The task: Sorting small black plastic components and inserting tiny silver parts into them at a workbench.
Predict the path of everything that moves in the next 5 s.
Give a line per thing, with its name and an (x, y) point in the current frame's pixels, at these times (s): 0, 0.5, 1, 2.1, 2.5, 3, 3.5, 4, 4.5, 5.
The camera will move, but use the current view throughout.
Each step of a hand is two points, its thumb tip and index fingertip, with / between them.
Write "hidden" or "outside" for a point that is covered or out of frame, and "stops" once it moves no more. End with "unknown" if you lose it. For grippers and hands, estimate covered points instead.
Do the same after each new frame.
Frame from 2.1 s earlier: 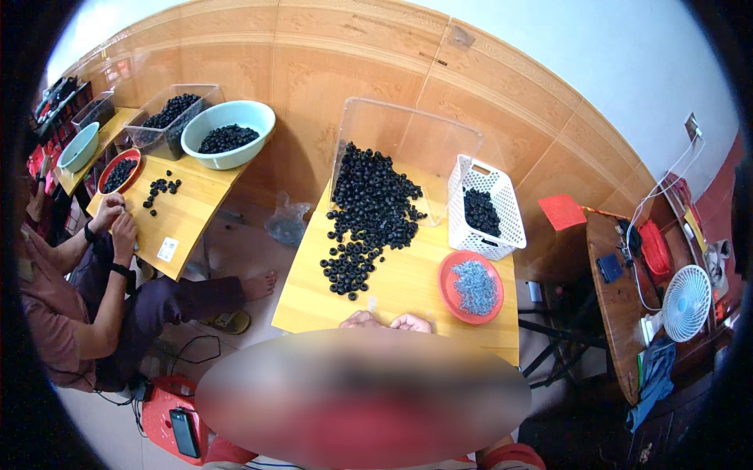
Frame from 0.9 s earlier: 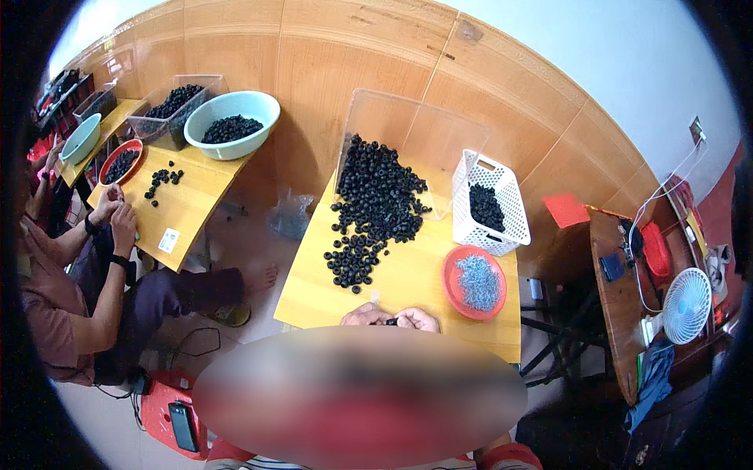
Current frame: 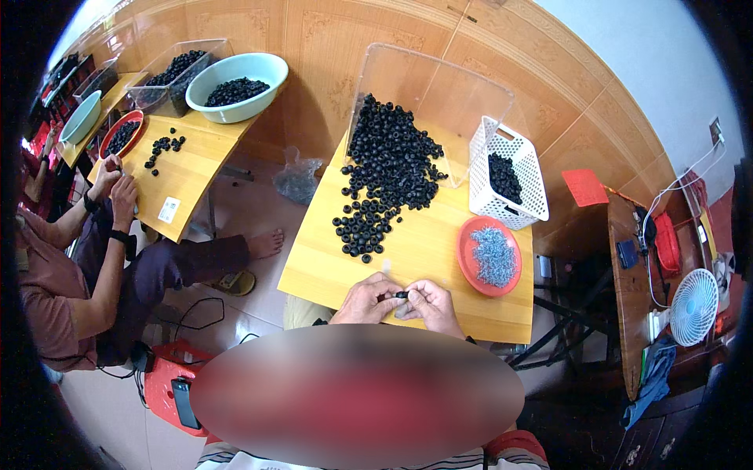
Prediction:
small black plastic component: (401, 294) (399, 295) (397, 295) (394, 292) (421, 271) hidden hidden hidden hidden hidden
small black plastic component: hidden hidden hidden hidden hidden hidden hidden (396, 247) (392, 282) (389, 283)
left hand: (400, 301)/(401, 292) (398, 301)/(400, 293) (395, 301)/(397, 292) (395, 299)/(397, 287) (401, 299)/(399, 283) (397, 291)/(394, 279) (393, 291)/(392, 283) (390, 284)/(387, 274) (391, 286)/(390, 279) (392, 290)/(391, 279)
right hand: (411, 291)/(404, 292) (408, 292)/(402, 292) (407, 291)/(398, 293) (402, 290)/(389, 298) (418, 276)/(414, 271) (467, 208)/(475, 199) (395, 244)/(392, 229) (394, 254)/(396, 244) (393, 291)/(394, 278) (477, 265)/(477, 259)

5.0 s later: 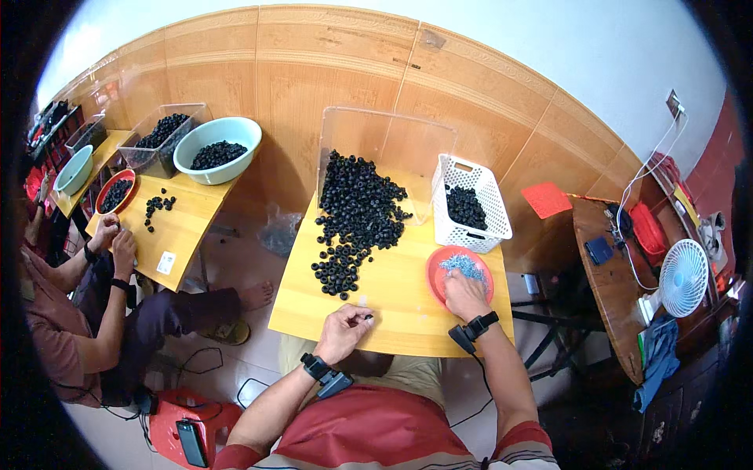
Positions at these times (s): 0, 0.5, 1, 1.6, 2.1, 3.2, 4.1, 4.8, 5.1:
small black plastic component: (368, 316) (368, 318) (368, 317) (369, 319) (369, 319) (368, 320) (398, 315) (390, 315) (385, 318)
tiny silver pin: hidden hidden hidden hidden hidden (449, 284) (403, 304) (403, 311) (399, 312)
left hand: (372, 322)/(370, 313) (370, 323)/(368, 314) (371, 323)/(370, 314) (371, 324)/(370, 316) (371, 325)/(370, 317) (371, 324)/(370, 316) (402, 319)/(406, 311) (392, 319)/(395, 314) (387, 322)/(389, 314)
right hand: (450, 291)/(450, 285) (448, 290)/(449, 290) (448, 289)/(448, 288) (450, 284)/(447, 281) (444, 285)/(440, 282) (452, 284)/(447, 282) (409, 307)/(400, 301) (405, 312)/(403, 309) (404, 314)/(400, 309)

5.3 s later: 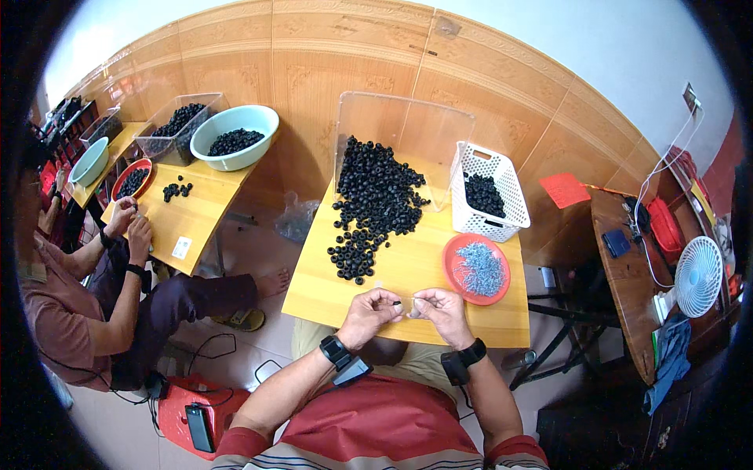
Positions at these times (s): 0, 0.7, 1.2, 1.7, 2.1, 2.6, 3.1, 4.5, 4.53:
small black plastic component: (387, 244) (387, 244) (387, 244) (387, 244) (390, 244) (400, 267) hidden (392, 302) (392, 302)
tiny silver pin: (413, 300) (410, 306) (400, 309) hidden hidden hidden hidden hidden hidden
right hand: (418, 302)/(414, 298) (413, 305)/(409, 306) (401, 308)/(402, 311) (397, 269)/(400, 265) (388, 249)/(391, 243) (401, 271)/(401, 265) (405, 290)/(402, 282) (399, 300)/(397, 299) (399, 300)/(397, 299)

